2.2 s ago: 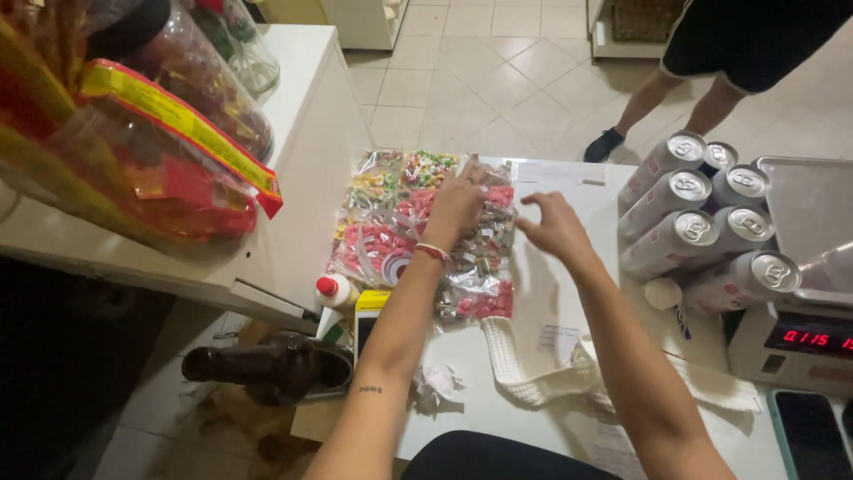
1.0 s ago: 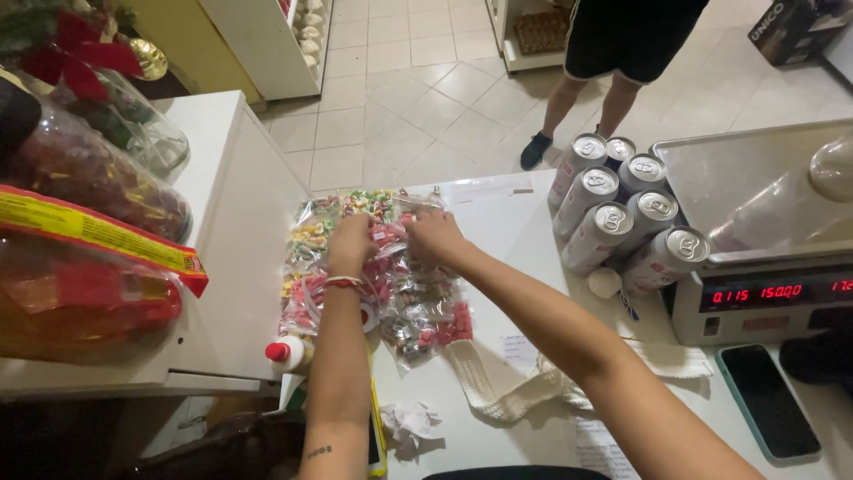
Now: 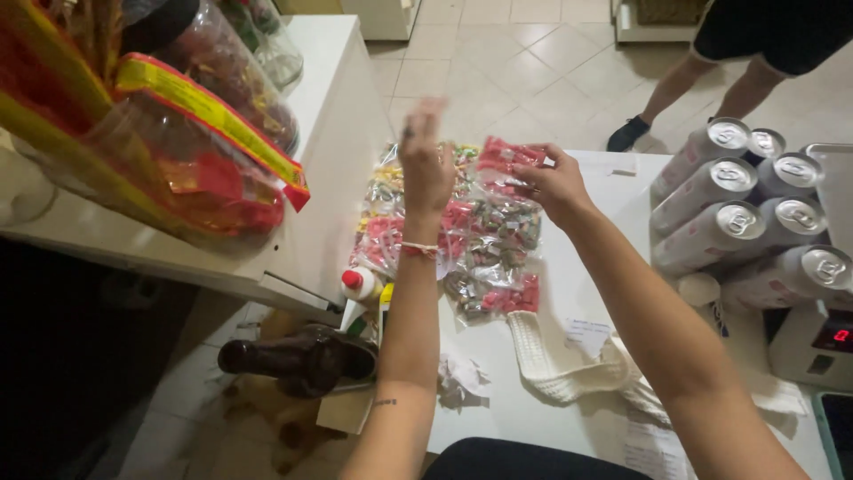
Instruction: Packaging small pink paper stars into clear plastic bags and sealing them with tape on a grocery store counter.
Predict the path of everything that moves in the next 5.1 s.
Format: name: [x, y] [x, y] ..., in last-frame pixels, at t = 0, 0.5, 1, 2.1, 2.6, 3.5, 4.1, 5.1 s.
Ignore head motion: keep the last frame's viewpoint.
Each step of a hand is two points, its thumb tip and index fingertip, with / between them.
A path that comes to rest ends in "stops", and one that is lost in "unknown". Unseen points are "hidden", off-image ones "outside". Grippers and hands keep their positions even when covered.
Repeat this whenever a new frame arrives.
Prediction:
clear bag of pink pieces: [509, 161] [473, 171] [519, 190] stops
left hand: [448, 146]/[445, 102] [404, 178]/[371, 132] [495, 233]/[507, 174] [584, 415]/[560, 334] [513, 398]/[469, 332] [577, 371]/[518, 299] [610, 318]/[588, 276] [590, 315]/[601, 308]
right hand: [510, 170]/[522, 149] [475, 179]/[480, 151] [552, 275]/[547, 255] [654, 439]/[655, 431] [650, 437]/[650, 428] [655, 435]/[653, 424] [663, 435]/[658, 424] [668, 425]/[663, 415]

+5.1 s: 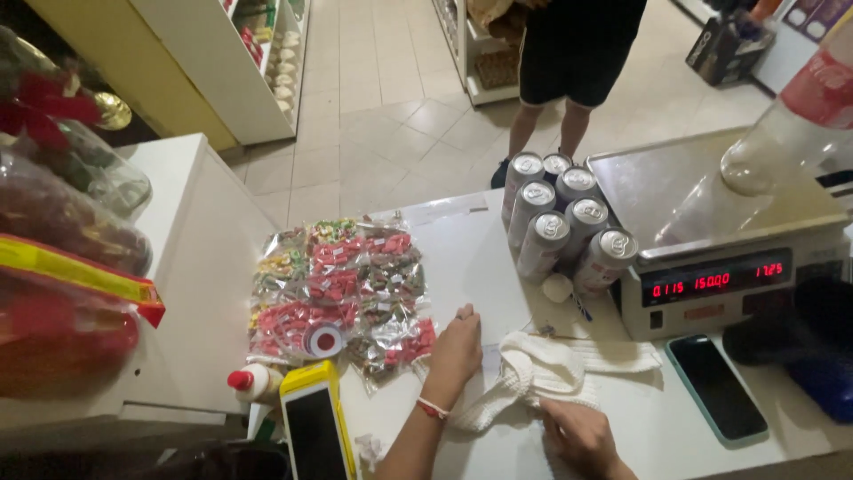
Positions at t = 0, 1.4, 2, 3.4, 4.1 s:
left hand: [466, 335]/[475, 326] [484, 295]/[484, 289] [486, 323]/[479, 299] [317, 251]/[318, 241] [376, 469]/[388, 428]
right hand: [547, 410]/[540, 403] [545, 397]/[544, 390] [547, 396]/[544, 390] [531, 405]/[516, 390] [535, 410]/[533, 407]

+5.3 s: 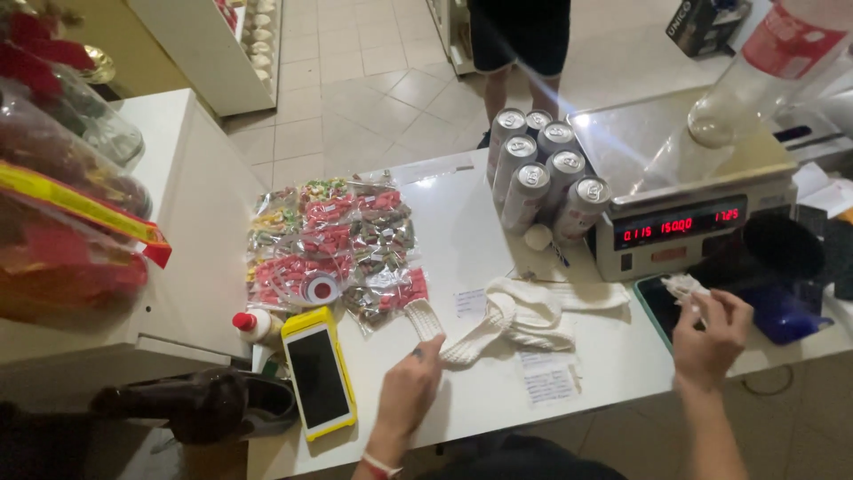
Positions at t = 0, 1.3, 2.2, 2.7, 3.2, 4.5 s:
white label tape roll with red core: [321, 289] [321, 289] [310, 276] [303, 268] [356, 274] [450, 271]
left hand: [432, 357]/[440, 336] [430, 361]/[433, 352] [339, 291]/[328, 256] [344, 275]/[319, 240] [383, 283]/[358, 245] [451, 278]/[441, 255]
right hand: [688, 298]/[694, 293] [619, 302]/[618, 306] [601, 283]/[599, 287] [599, 288]/[597, 288] [580, 287]/[578, 286] [465, 266]/[464, 248]

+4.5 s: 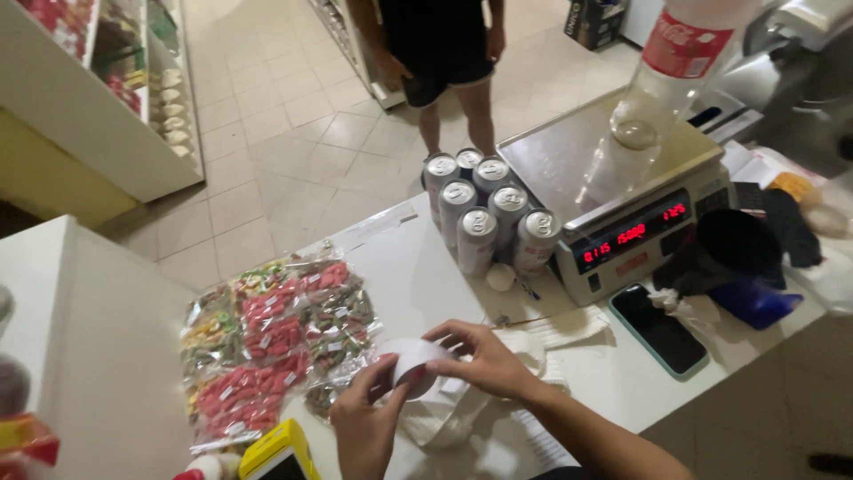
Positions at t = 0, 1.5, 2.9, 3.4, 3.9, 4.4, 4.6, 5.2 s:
white label tape roll with red core: [413, 365] [375, 336] [384, 338] [393, 341] [378, 339] [381, 350] [377, 349] [374, 354]
left hand: [414, 382]/[398, 357] [394, 338]/[379, 305] [397, 345]/[380, 321] [400, 347]/[390, 318] [398, 350]/[376, 318] [396, 354]/[378, 330] stops
right hand: [426, 369]/[421, 344] [412, 333]/[398, 313] [407, 344]/[410, 304] [418, 343]/[410, 321] [400, 342]/[408, 300] [402, 357]/[399, 305] [413, 348]/[412, 306] [411, 346]/[401, 316]

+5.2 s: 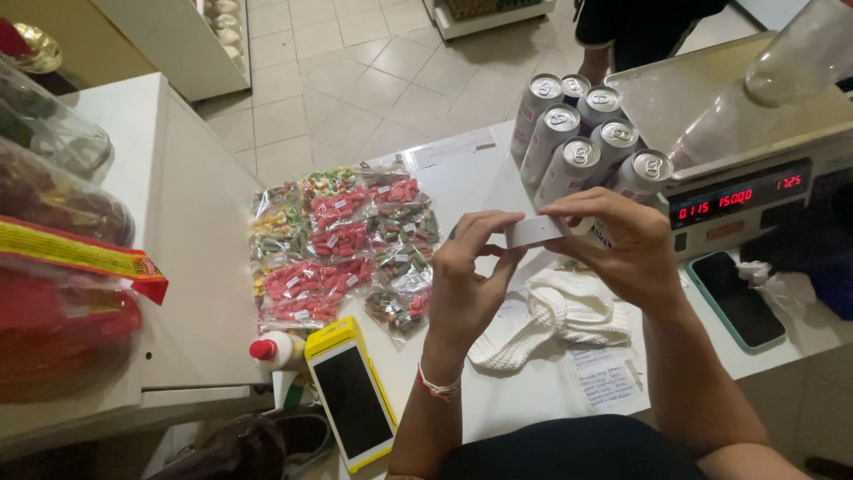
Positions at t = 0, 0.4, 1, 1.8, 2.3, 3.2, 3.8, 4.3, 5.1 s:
white label tape roll with red core: [534, 231] [556, 232] [521, 241] [518, 242] [512, 236] [421, 232] [419, 351] [415, 361] [409, 375]
strip of white backing paper: hidden hidden [548, 295] [552, 295] [553, 300] [532, 317] [488, 323] [457, 296] [494, 303]
left hand: [526, 247]/[521, 213] [552, 258]/[538, 218] [528, 256]/[527, 222] [539, 259]/[536, 220] [545, 238]/[537, 219] [430, 239]/[423, 228] [438, 355]/[424, 346] [455, 374]/[426, 368] [531, 312]/[529, 325]
right hand: [544, 242]/[547, 207] [565, 239]/[571, 205] [560, 254]/[543, 212] [548, 245]/[546, 238] [542, 241]/[542, 250] [568, 219]/[565, 228] [494, 335]/[491, 311] [483, 314]/[495, 312] [509, 327]/[504, 339]

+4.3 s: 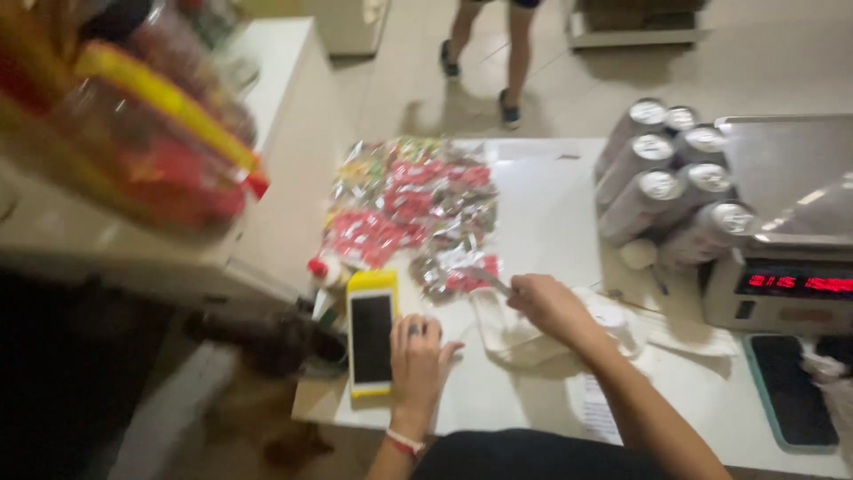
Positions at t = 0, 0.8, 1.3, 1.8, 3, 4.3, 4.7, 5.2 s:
crumpled white paper: [822, 369] [822, 369] [822, 369] [822, 369] [822, 369] [822, 369] [848, 379] [849, 385]
strip of white backing paper: [490, 280] [519, 291] [542, 300] hidden hidden hidden outside hidden
left hand: [465, 345]/[442, 330] [543, 299]/[540, 312] [462, 290]/[483, 290] [540, 258]/[547, 225] [630, 336]/[597, 326] outside outside outside
right hand: [509, 304]/[521, 306] [521, 307]/[513, 318] [517, 301]/[504, 253] [523, 249]/[528, 212] [621, 337]/[572, 249] outside outside outside

